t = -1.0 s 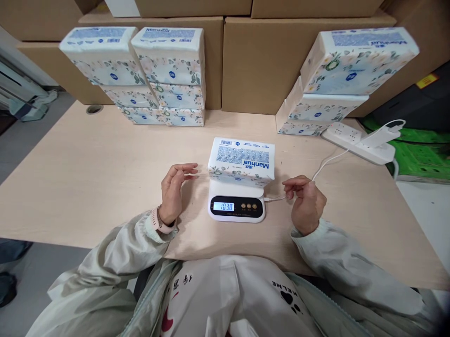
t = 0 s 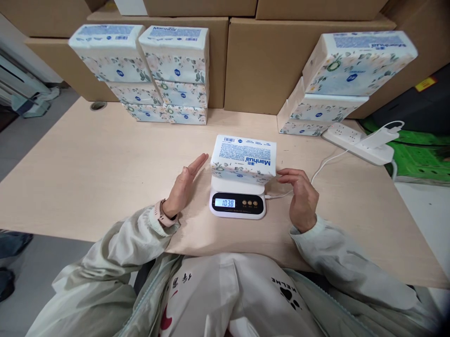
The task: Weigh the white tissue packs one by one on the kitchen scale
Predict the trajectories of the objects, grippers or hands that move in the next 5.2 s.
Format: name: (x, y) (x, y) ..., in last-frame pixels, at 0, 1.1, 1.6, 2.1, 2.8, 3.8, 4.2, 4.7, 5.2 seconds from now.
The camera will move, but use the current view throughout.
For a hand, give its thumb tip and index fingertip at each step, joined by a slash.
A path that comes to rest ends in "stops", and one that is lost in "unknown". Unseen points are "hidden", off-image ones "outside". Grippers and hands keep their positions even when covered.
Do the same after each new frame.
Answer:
white floral tissue pack: (244, 160) (133, 125) stops
white floral tissue pack: (356, 62) (356, 62) (356, 62) (340, 68) (243, 162) stops
left hand: (184, 165)/(206, 157) (139, 130)/(108, 121) (250, 42)/(277, 64) (275, 76)/(307, 71) (176, 171)/(182, 146) (185, 173)/(199, 170) (186, 171)/(198, 170) (186, 172)/(199, 170) (188, 173)/(201, 173)
right hand: (297, 180)/(276, 182) (142, 135)/(152, 134) unknown

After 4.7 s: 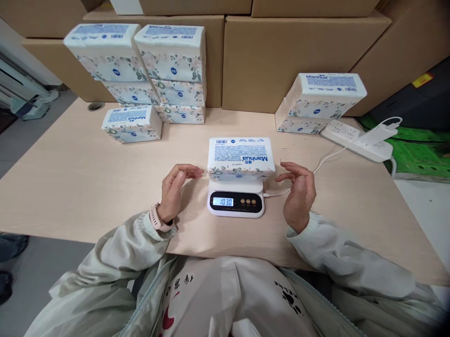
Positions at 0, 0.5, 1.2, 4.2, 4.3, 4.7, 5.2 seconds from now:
white floral tissue pack: (326, 95) (326, 95) (326, 95) (303, 106) (271, 125) (238, 157) (238, 156)
left hand: (183, 170)/(196, 169) (185, 171)/(199, 171) (187, 174)/(203, 169) (269, 96)/(287, 107) (238, 130)/(256, 121) (197, 174)/(204, 153) (179, 161)/(192, 159)

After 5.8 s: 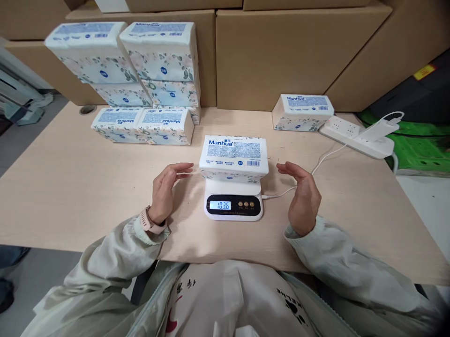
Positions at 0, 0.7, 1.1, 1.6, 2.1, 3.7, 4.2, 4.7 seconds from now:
white floral tissue pack: (302, 112) (302, 112) (302, 112) (302, 112) (302, 112) (302, 112) (295, 109) (281, 102)
left hand: (173, 168)/(189, 166) (174, 168)/(189, 166) (174, 169)/(189, 168) (175, 169)/(189, 169) (174, 169)/(189, 168) (130, 106)/(106, 90) unknown
right hand: (302, 180)/(286, 165) (301, 179)/(284, 167) (300, 180)/(283, 168) (299, 180)/(282, 168) (301, 179)/(279, 172) (207, 110)/(207, 99) unknown

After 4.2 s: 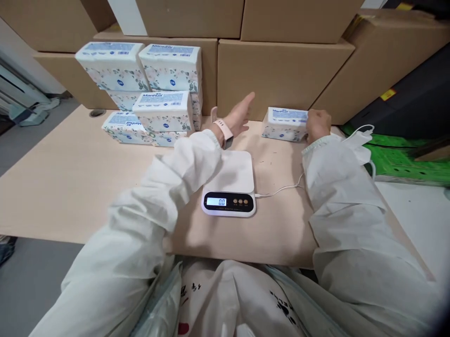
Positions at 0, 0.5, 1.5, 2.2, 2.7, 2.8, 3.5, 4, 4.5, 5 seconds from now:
white floral tissue pack: (282, 117) (275, 110) (233, 163) (233, 163) (233, 163) (233, 163) (233, 163) (233, 163) (233, 163) (212, 155)

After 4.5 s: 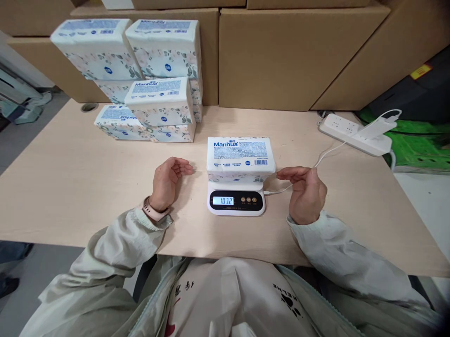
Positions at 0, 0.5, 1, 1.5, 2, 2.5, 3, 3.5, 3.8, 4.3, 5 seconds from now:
white floral tissue pack: (160, 101) (160, 101) (160, 101) (160, 101) (160, 101) (160, 101) (171, 105) (234, 142) (239, 154) stops
white floral tissue pack: (240, 160) (217, 152) (56, 105) (105, 104) stops
left hand: (175, 155)/(187, 165) (184, 176)/(187, 146) (24, 116)/(3, 104) (71, 98)/(76, 94) (147, 124)/(134, 114) (147, 116)/(135, 107) (139, 109)/(137, 107) (202, 184)/(202, 145) (211, 177)/(212, 149) (179, 162)/(190, 149) (176, 160)/(191, 152)
right hand: (313, 167)/(282, 174) (243, 188)/(248, 146) (81, 131)/(90, 97) (116, 156)/(115, 143) (200, 108)/(199, 99) (201, 106)/(199, 103) (188, 91)/(188, 98) (271, 164)/(256, 135) (269, 171)/(255, 149) (312, 164)/(298, 149) (317, 163)/(301, 147)

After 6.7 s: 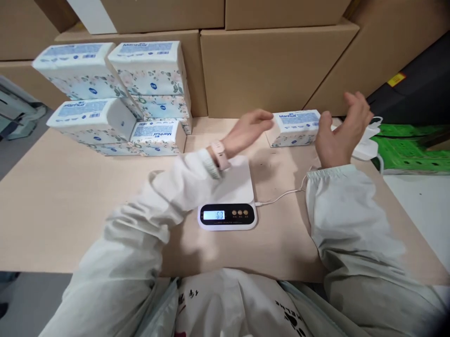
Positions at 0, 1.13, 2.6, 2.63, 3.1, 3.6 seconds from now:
white floral tissue pack: (158, 137) (159, 160) (229, 168) stops
right hand: (324, 114)/(337, 94) (169, 134)/(165, 149) (314, 168)/(292, 168) (313, 168)/(291, 168) (306, 171)/(284, 171) (306, 172)/(282, 173)

